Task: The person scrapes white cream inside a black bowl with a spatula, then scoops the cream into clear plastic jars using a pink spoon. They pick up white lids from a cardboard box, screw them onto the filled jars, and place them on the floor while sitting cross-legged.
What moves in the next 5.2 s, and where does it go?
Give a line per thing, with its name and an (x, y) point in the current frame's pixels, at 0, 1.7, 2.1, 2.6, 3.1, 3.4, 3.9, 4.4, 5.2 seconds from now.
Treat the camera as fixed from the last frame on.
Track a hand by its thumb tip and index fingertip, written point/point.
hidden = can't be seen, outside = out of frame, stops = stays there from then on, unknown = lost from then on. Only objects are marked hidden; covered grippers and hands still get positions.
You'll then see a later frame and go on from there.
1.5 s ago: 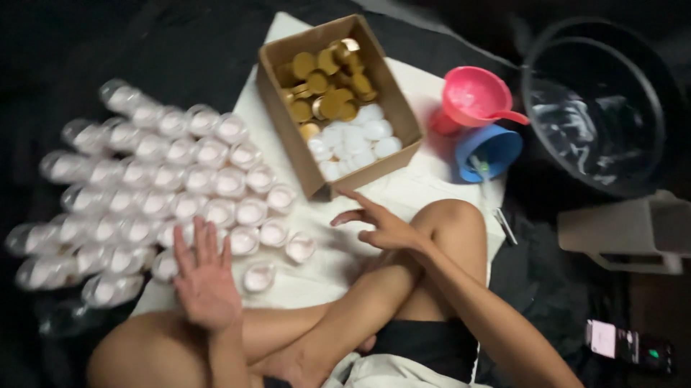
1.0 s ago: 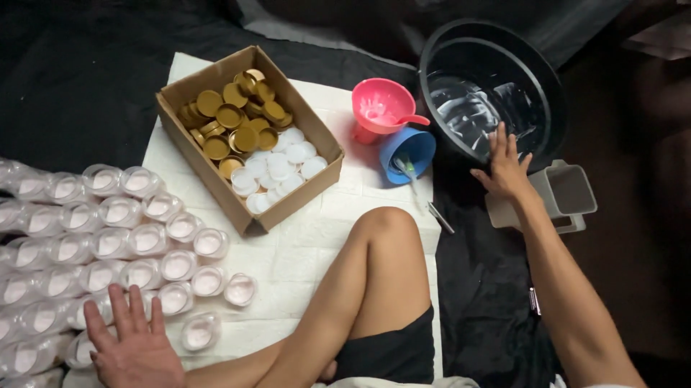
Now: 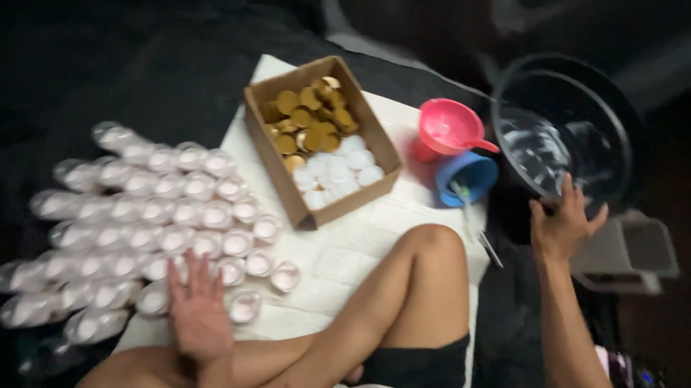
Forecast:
white plastic lid: hidden hidden hidden hidden hidden hidden (322, 176) (285, 273) (283, 278)
left hand: (178, 308)/(172, 261) (252, 297)/(276, 257) (270, 274)/(262, 248) (256, 270)/(250, 249) (233, 264)/(223, 244) (202, 268)/(196, 251) (215, 266)/(212, 254) (219, 268)/(216, 255) (224, 266)/(222, 253)
right hand: (530, 204)/(561, 177) (284, 321)/(269, 304) (350, 290)/(342, 276) unknown

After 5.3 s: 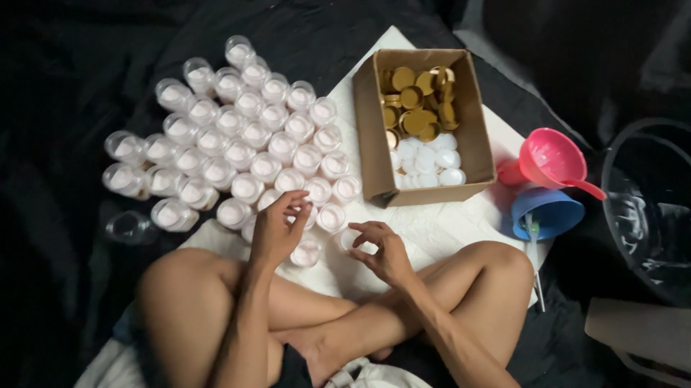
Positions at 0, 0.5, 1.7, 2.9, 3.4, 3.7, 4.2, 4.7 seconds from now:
stack of white lids: hidden hidden (435, 162) (399, 177) (350, 222) (342, 223) (335, 229) (335, 237)
left hand: (308, 207)/(308, 195) (307, 203)/(307, 191) (306, 204)/(307, 192) (330, 201)/(336, 189) (316, 203)/(344, 195) (321, 206)/(346, 199) (311, 206)/(332, 200) (325, 212)/(341, 208)
right hand: (351, 251)/(354, 246) (404, 170)/(399, 163) (431, 168)/(430, 146) (397, 173)/(396, 160) (345, 216)/(343, 206) (340, 226)/(341, 210) (328, 247)/(332, 202) (340, 231)/(351, 225)

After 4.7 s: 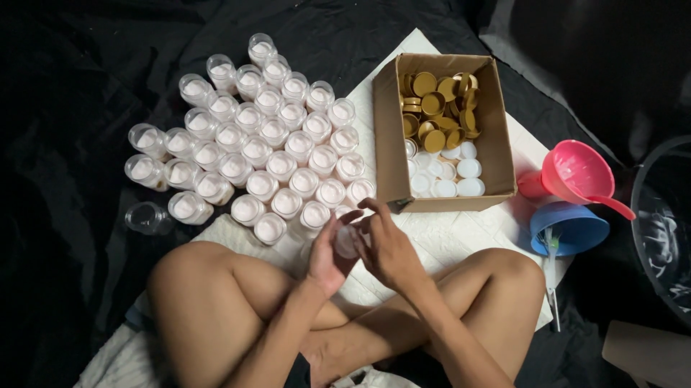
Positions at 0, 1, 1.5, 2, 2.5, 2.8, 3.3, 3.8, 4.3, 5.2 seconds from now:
stack of white lids: (348, 240) (335, 243) (310, 231) (302, 228) (314, 227) (324, 225) (342, 232) (338, 227) stops
handful of white lids: hidden hidden hidden hidden (422, 181) (439, 175) (404, 203) (360, 234) (345, 226) hidden
left hand: (338, 215)/(355, 211) (324, 217)/(340, 224) (300, 205)/(317, 214) (293, 200)/(308, 209) (307, 202)/(323, 207) (320, 200)/(334, 202) (337, 204)/(354, 206) (332, 205)/(348, 207) (335, 202)/(342, 200) (332, 216)/(332, 207)
right hand: (353, 235)/(365, 230) (364, 227)/(377, 197) (403, 191)/(409, 165) (410, 202)/(409, 177) (416, 185)/(417, 172) (435, 169)/(445, 162) (413, 193)/(415, 184) (350, 228)/(353, 215) (354, 226)/(349, 214) (336, 241)/(346, 199)

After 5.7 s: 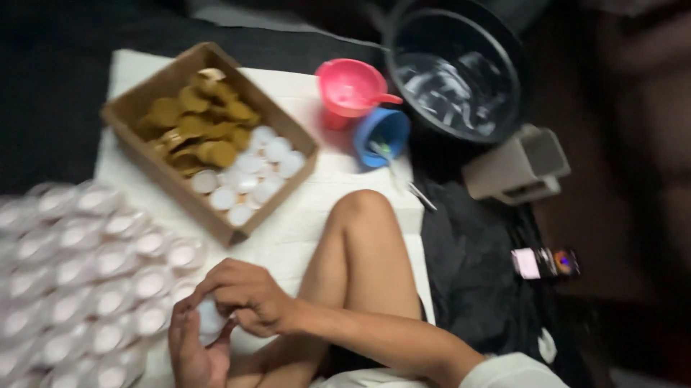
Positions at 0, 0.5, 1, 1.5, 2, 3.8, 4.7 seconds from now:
empty clear plastic jar: outside outside outside (101, 311) (126, 309) (430, 263) (430, 263)
stack of white lids: (211, 319) (202, 297) (153, 283) (88, 354) (107, 355) (154, 341) (153, 347)
left hand: (192, 313)/(195, 304) (175, 288)/(186, 280) (118, 271)/(130, 260) (38, 372)/(56, 342) (48, 364)/(74, 338) (124, 334)/(140, 324) (124, 330)/(143, 326)
right hand: (233, 316)/(225, 315) (262, 270)/(242, 269) (216, 307)/(214, 301) (133, 316)/(99, 296) (175, 310)/(162, 255) (265, 300)/(246, 287) (177, 336)/(170, 311)

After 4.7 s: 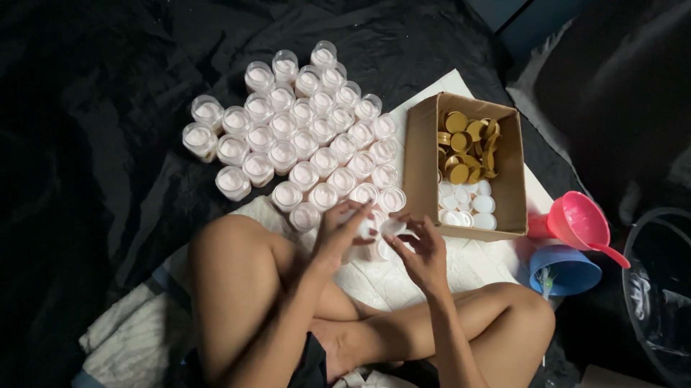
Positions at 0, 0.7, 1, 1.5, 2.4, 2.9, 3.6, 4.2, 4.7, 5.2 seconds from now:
stack of white lids: (365, 226) (343, 213) (344, 213) (351, 221) (335, 211) (334, 212) (359, 232) (343, 218) (348, 223) (350, 224)
white plastic lid: (393, 227) (375, 222) stops
left hand: (371, 202)/(370, 210) (342, 187)/(348, 195) (345, 189)/(349, 196) (358, 202)/(359, 202) (350, 199)/(348, 200) (348, 195)/(348, 198) (386, 228)/(376, 228) (363, 202)/(362, 210) (361, 201)/(364, 212) (366, 207)/(366, 214)
right hand: (383, 236)/(396, 220) (371, 234)/(374, 233) (364, 243)/(364, 223) (369, 244)/(372, 221) (350, 262)/(358, 258) (345, 261)/(348, 260) (358, 253)/(387, 235) (395, 217)/(399, 218) (393, 213)/(393, 210) (395, 224)/(389, 205)

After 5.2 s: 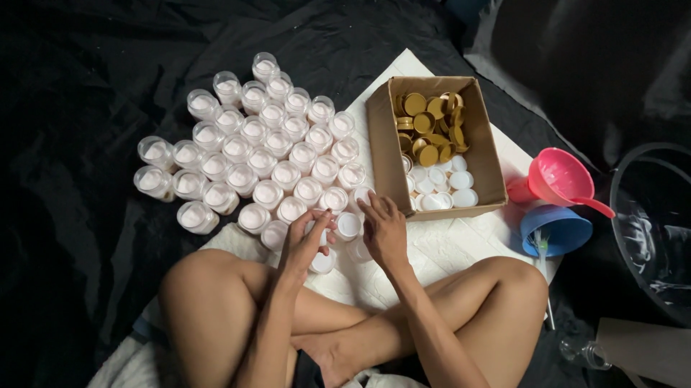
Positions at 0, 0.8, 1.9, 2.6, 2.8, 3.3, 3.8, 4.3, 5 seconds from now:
stack of white lids: (318, 233) (321, 234) (296, 222) (293, 220) (292, 220) (294, 219) (296, 223) (304, 222) (317, 231)
white plastic lid: hidden hidden (342, 214) (337, 198) (336, 198) (336, 198) hidden hidden (334, 201)
left hand: (329, 212)/(333, 218) (344, 225)/(332, 221) (313, 203)/(310, 208) (307, 199)/(305, 205) (304, 198)/(303, 206) (307, 200)/(305, 206) (309, 201)/(309, 208) (300, 201)/(310, 205) (342, 227)/(335, 218)
right hand: (368, 221)/(358, 203) (325, 261)/(346, 229) (342, 227)/(344, 226) (337, 210)/(338, 209) (337, 210)/(335, 202) (322, 228)/(324, 194) (323, 227)/(324, 194) (324, 229)/(325, 195) (330, 249)/(340, 234)

